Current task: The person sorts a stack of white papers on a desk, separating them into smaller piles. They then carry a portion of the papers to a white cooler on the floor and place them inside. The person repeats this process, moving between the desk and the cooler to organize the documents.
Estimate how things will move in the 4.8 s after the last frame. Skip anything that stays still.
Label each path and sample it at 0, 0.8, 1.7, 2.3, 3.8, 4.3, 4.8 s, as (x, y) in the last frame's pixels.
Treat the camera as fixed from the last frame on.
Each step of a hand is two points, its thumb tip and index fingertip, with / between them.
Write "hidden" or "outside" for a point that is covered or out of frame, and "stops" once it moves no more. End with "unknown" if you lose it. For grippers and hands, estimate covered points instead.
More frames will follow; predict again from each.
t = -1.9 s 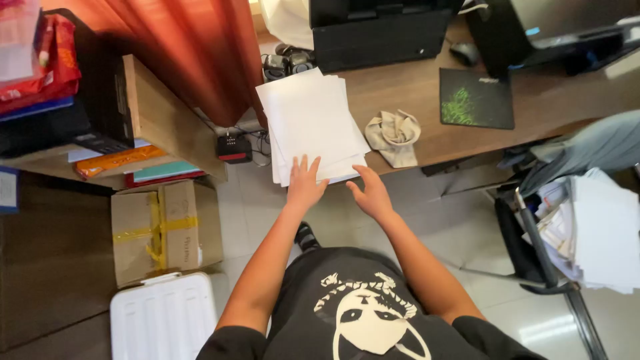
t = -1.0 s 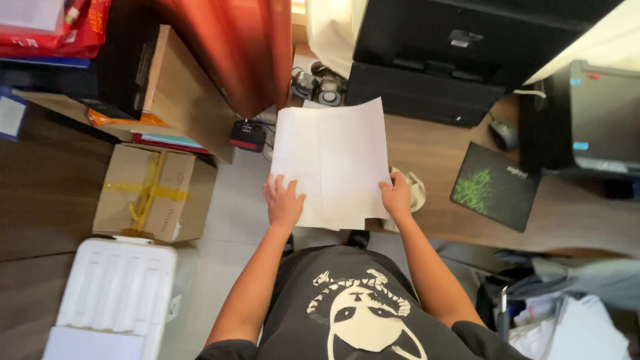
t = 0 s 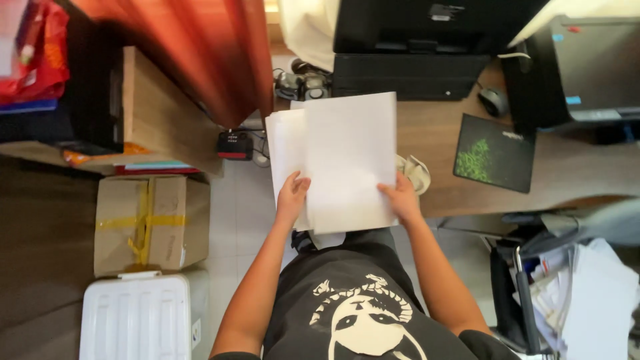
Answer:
bundle of white paper sheets: (350, 163) (296, 170) (327, 175) (328, 177) (293, 184) (317, 188) (316, 194)
left hand: (308, 181)/(300, 172) (286, 191)/(287, 182) (288, 172)/(297, 169) (304, 187)/(299, 172) (274, 196)/(275, 184) (287, 198)/(284, 188) (272, 181)/(288, 182)
right hand: (379, 186)/(381, 172) (385, 189)/(392, 184) (367, 192)/(373, 176) (363, 197)/(372, 181) (398, 175)/(401, 174) (380, 191)/(390, 176) (350, 212)/(359, 189)

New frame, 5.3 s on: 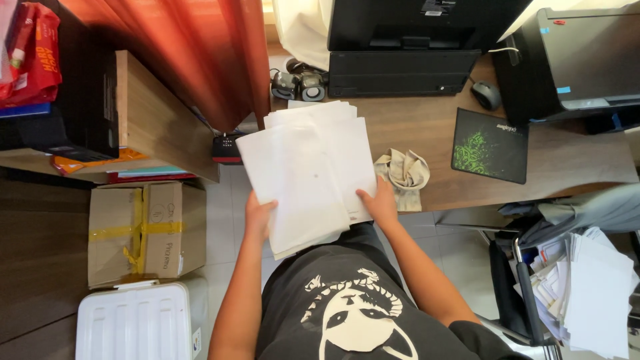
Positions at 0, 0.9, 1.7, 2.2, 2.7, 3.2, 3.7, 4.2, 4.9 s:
bundle of white paper sheets: (295, 186) (306, 189) (315, 157) (325, 150) (336, 158) (255, 158) (255, 163) (265, 169) (268, 166)
left hand: (277, 202)/(269, 187) (280, 198)/(276, 187) (288, 179)/(279, 162) (296, 178)/(292, 169) (306, 187)/(303, 181) (259, 198)/(255, 191) (261, 202)/(262, 198) stops
right hand: (360, 190)/(379, 175) (399, 159)/(405, 152) (351, 168)/(356, 154) (355, 172)/(352, 166) (357, 175)/(355, 171) (333, 190)/(348, 166) (372, 177)/(374, 172) (356, 180)/(362, 183) (356, 178)/(363, 167)

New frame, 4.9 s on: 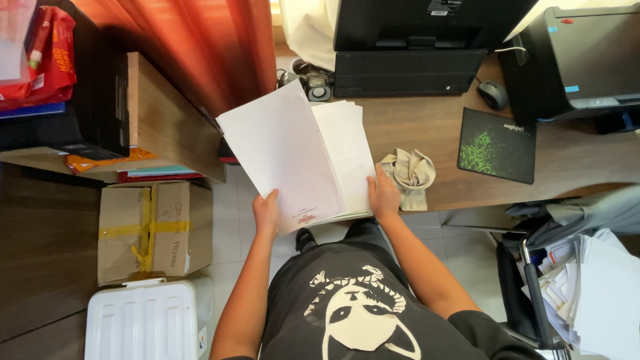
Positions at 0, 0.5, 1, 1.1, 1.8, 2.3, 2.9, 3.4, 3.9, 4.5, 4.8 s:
bundle of white paper sheets: (282, 157) (285, 161) (288, 158) (292, 161) (312, 157) (327, 145) (344, 134) (341, 133) (328, 124) (256, 165) (199, 216)
left hand: (275, 191)/(277, 189) (276, 193)/(275, 187) (272, 186)/(271, 180) (275, 187)/(274, 182) (282, 167)/(281, 151) (303, 166)/(301, 157) (315, 162)/(311, 143) (316, 154)/(315, 151) (300, 155)/(297, 152) (262, 213)/(253, 206) (220, 257)/(209, 253)
right hand: (368, 177)/(376, 166) (366, 178)/(370, 173) (411, 152)/(409, 146) (427, 146)/(426, 140) (427, 148)/(422, 141) (377, 147)/(387, 135) (369, 152)/(372, 136) (368, 144)/(370, 135) (351, 152)/(350, 149) (312, 183)/(308, 175) (261, 214)/(253, 207)

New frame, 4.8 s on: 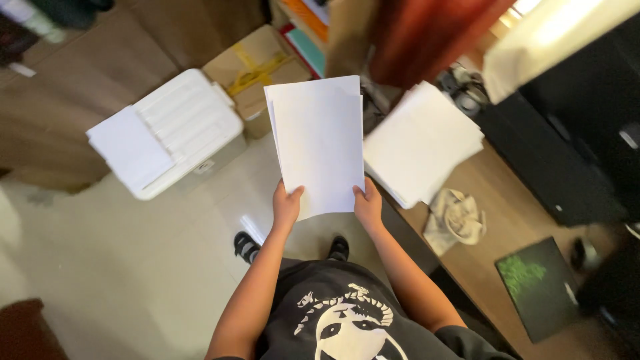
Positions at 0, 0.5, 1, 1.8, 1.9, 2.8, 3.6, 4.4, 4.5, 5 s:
bundle of white paper sheets: (318, 146) (241, 171) (209, 187) (179, 211) (180, 208) (180, 194) (294, 62) stops
left hand: (302, 186)/(297, 176) (231, 209)/(221, 199) (204, 219)/(200, 212) (163, 227)/(159, 224) (169, 229)/(166, 228) (175, 205)/(157, 212) (173, 195)/(162, 194) (213, 167)/(206, 157) (225, 162)/(220, 151) (306, 150)/(305, 133)
right hand: (355, 186)/(354, 174) (282, 185)/(281, 175) (241, 179)/(236, 166) (200, 198)/(199, 193) (205, 200)/(206, 196) (200, 196)/(204, 179) (197, 186)/(200, 176) (235, 161)/(241, 157) (254, 163)/(261, 159) (337, 164)/(348, 160)

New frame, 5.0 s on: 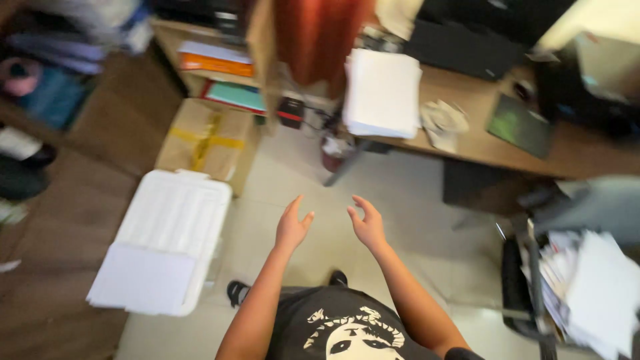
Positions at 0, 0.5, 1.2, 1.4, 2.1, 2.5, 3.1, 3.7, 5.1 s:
crumpled beige cloth: (443, 123) (443, 123) (443, 123) (443, 123) (472, 156) (506, 85) stops
white paper sheet: hidden hidden hidden (429, 123) (406, 149) (410, 159) (378, 121) (415, 106) (437, 117)
left hand: (313, 215)/(301, 196) (393, 175)/(387, 154) (430, 161)/(431, 129) (405, 159)/(402, 144) (365, 153)/(360, 144) (387, 168)/(384, 158) (347, 143)/(344, 133) (380, 139)/(374, 132) (384, 135)/(382, 132)
right hand: (349, 210)/(355, 198) (418, 169)/(427, 159) (443, 158)/(453, 146) (465, 163)/(473, 155) (451, 156)/(462, 148) (399, 173)/(402, 156) (420, 141)/(437, 130) (419, 140)/(440, 126) (491, 149)/(514, 142)

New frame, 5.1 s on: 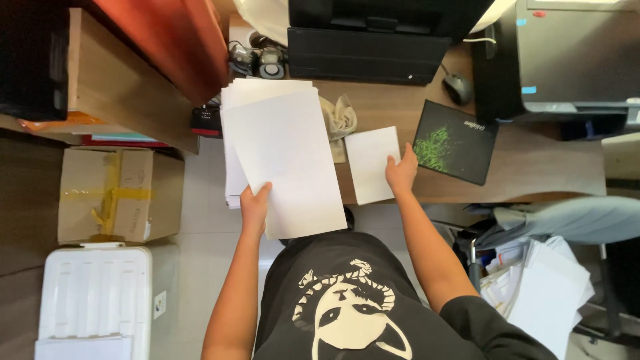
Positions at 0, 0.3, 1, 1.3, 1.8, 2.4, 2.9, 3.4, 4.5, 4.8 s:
white paper sheet: (290, 163) (296, 168) (282, 172) (292, 174) (327, 162) (367, 164) (367, 164) (367, 164) (367, 164) hidden
small folded white paper: (373, 164) (373, 176) (353, 158) (348, 145) hidden hidden hidden hidden hidden hidden
few white paper sheets: hidden (222, 134) (222, 134) (222, 134) (222, 134) (222, 134) (268, 163) (293, 162) (382, 157) (386, 156)
left hand: (269, 183)/(268, 179) (278, 186)/(278, 183) (268, 194)/(265, 188) (274, 196)/(268, 186) (275, 192)/(265, 175) (279, 202)/(269, 181) (261, 200)/(247, 182) (244, 195)/(237, 186) (338, 185)/(333, 166) (342, 188)/(339, 161)
right hand: (391, 155)/(409, 142) (349, 167)/(347, 160) (343, 184)/(344, 162) (341, 172)/(332, 169) (362, 183)/(362, 166) (316, 184)/(326, 169) (323, 181)/(327, 177) (347, 179)/(351, 176) (396, 185)/(406, 170) (400, 182)/(413, 166)

